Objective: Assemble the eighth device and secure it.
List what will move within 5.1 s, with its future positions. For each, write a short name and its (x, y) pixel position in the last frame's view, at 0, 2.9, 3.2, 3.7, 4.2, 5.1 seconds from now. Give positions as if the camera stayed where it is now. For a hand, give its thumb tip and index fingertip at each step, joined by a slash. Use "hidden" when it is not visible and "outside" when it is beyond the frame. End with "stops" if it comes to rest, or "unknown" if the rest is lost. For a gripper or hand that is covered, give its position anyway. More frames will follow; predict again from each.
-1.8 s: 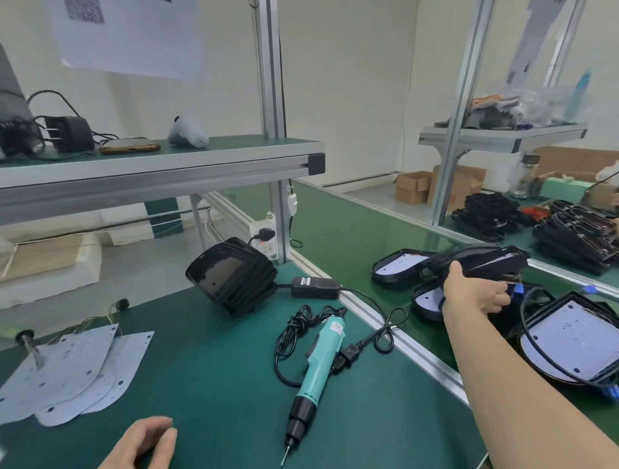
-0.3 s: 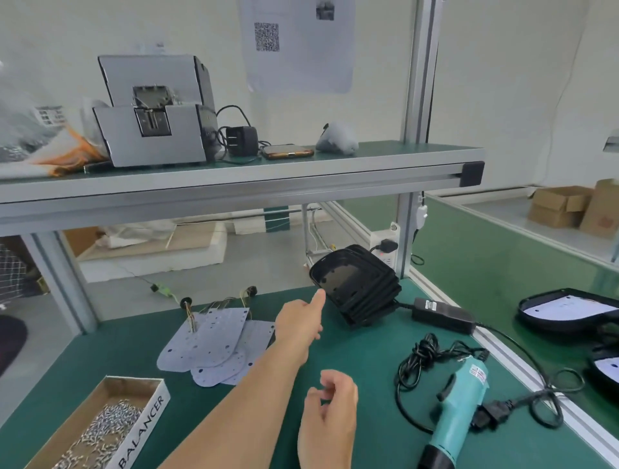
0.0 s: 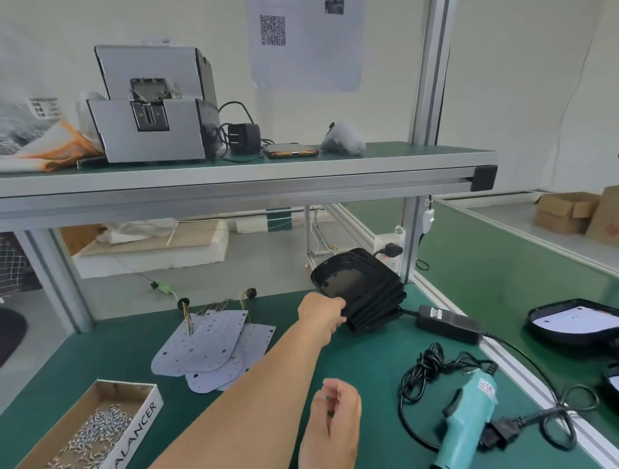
black plastic housing: (350, 278) outside outside outside stops
white LED board with cable: (200, 341) (87, 349) outside outside outside (86, 459)
left hand: (338, 304)/(336, 309) (171, 248)/(170, 267) (164, 270)/(168, 291) (84, 434)/(97, 457) (187, 382)/(189, 332) (148, 269)/(173, 303)
right hand: (321, 397)/(319, 383) (280, 422)/(274, 428) (281, 415)/(275, 421) (235, 336)/(230, 323) (254, 312)/(233, 322) (236, 358)/(235, 345)

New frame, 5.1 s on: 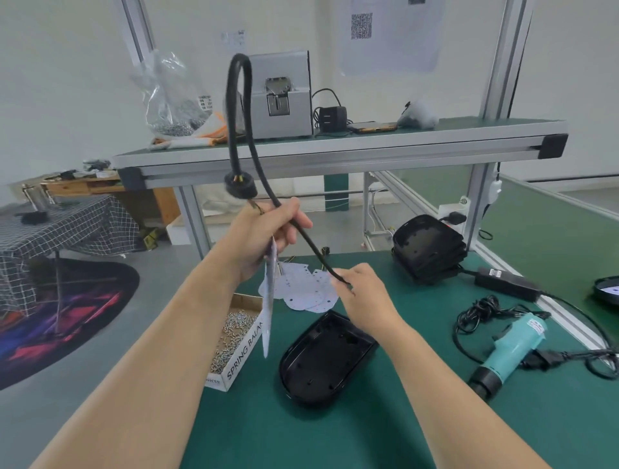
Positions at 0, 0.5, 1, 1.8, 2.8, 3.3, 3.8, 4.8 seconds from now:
black plastic housing: (325, 359) (325, 359) (325, 359) (343, 321) (340, 305) (350, 299) (350, 295) (350, 289)
white LED board with cable: (268, 300) (285, 377) (277, 386) (287, 368) (296, 355) (307, 341) (310, 347) (318, 361)
left hand: (294, 201)/(306, 224) (309, 319)/(303, 320) (306, 330)/(303, 329) (320, 316)/(331, 318) (304, 297)/(301, 294) (316, 275)/(324, 239) (304, 285)/(331, 281) (353, 295)/(358, 286)
right hand: (332, 276)/(329, 271) (359, 301)/(358, 304) (354, 299)/(358, 310) (345, 309)/(344, 266) (349, 223)/(346, 227) (363, 254)/(360, 258) (350, 270)/(339, 239) (363, 268)/(357, 263)

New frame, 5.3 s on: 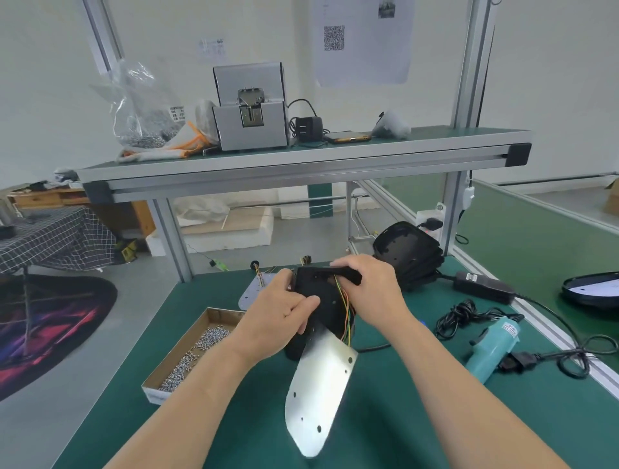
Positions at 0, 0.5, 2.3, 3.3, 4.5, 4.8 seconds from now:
black plastic housing: (324, 308) (322, 317) (321, 315) (315, 331) (311, 342) (322, 338)
white LED board with cable: (320, 390) (336, 402) (325, 370) (315, 331) (311, 342) (321, 338)
left hand: (313, 294)/(303, 329) (304, 313)/(321, 307) (310, 294)/(308, 280) (303, 286)/(301, 279) (298, 299)/(294, 290) (307, 295)/(303, 283)
right hand: (338, 278)/(331, 260) (338, 288)/(326, 274) (326, 329)/(324, 281) (366, 285)/(369, 263) (360, 281)/(347, 288) (334, 284)/(334, 286)

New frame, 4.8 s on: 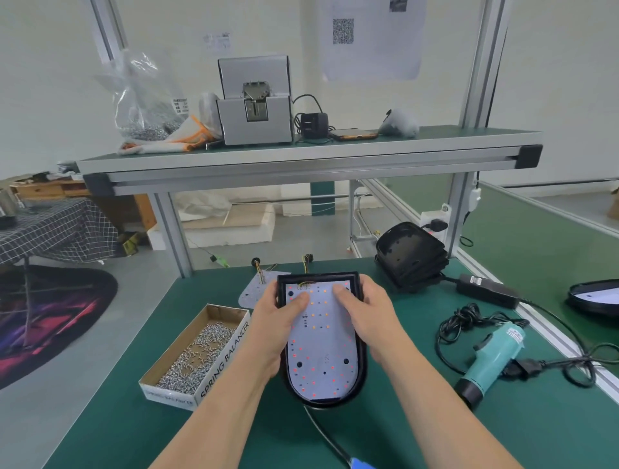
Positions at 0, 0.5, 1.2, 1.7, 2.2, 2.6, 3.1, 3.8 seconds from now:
black plastic housing: (323, 339) (318, 341) (310, 345) (310, 310) (299, 349) (299, 358) (317, 361) (318, 329)
white LED board with cable: (322, 339) (318, 341) (311, 344) (316, 315) (284, 341) (257, 363) (292, 384) hidden
left hand: (308, 295)/(305, 283) (311, 300)/(304, 288) (304, 305)/(303, 285) (289, 302)/(290, 287) (270, 343)/(273, 321) (271, 300)/(287, 269) (314, 307)/(324, 309) (305, 338)/(306, 302)
right hand: (336, 285)/(336, 287) (338, 286)/(335, 292) (344, 286)/(336, 280) (339, 258)/(350, 234) (347, 304)/(344, 304) (315, 308)/(313, 311) (304, 299)/(304, 295) (339, 237)/(340, 234)

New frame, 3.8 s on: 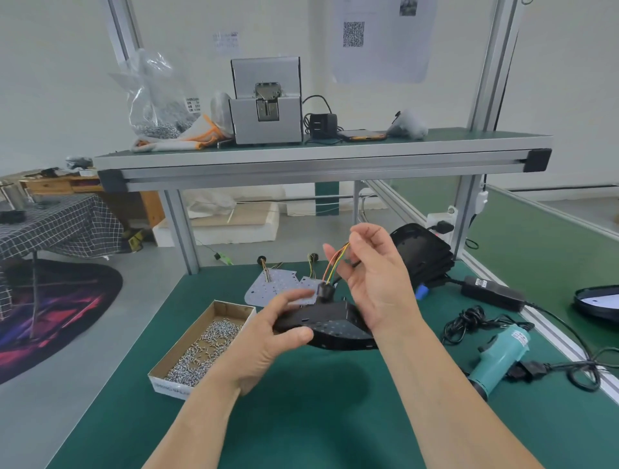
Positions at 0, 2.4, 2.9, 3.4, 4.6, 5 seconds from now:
black plastic housing: (326, 326) hidden hidden (282, 347) (330, 360) (337, 374)
white LED board with cable: hidden hidden hidden hidden (329, 361) (337, 376)
right hand: (348, 237)/(349, 234) (301, 290)/(294, 293) (315, 292)/(302, 288) (311, 299)/(302, 290) (338, 316)/(335, 307) (340, 328)/(338, 325)

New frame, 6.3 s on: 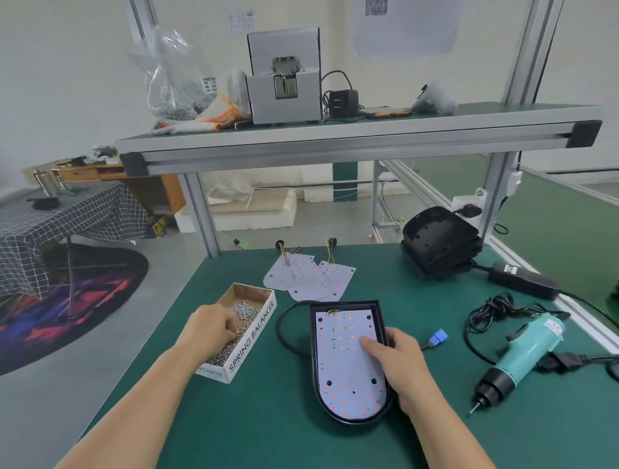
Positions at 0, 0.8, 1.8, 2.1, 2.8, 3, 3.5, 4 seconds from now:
teal electric screwdriver: (520, 357) (520, 357) (520, 356) (510, 352) (484, 304) (458, 290) (443, 286) (443, 287)
small silver screw: hidden (271, 296) hidden hidden hidden hidden (364, 349) (367, 349)
left hand: (229, 335)/(231, 337) (276, 299)/(276, 298) (364, 345)/(352, 349) (365, 347)/(358, 349) (367, 355)/(360, 356) stops
right hand: (361, 340)/(363, 338) (364, 343)/(367, 347) (501, 343)/(563, 351) (493, 345)/(545, 341) (462, 275)/(475, 279) (437, 268)/(450, 279) (422, 264)/(430, 272) (420, 266)/(430, 278)

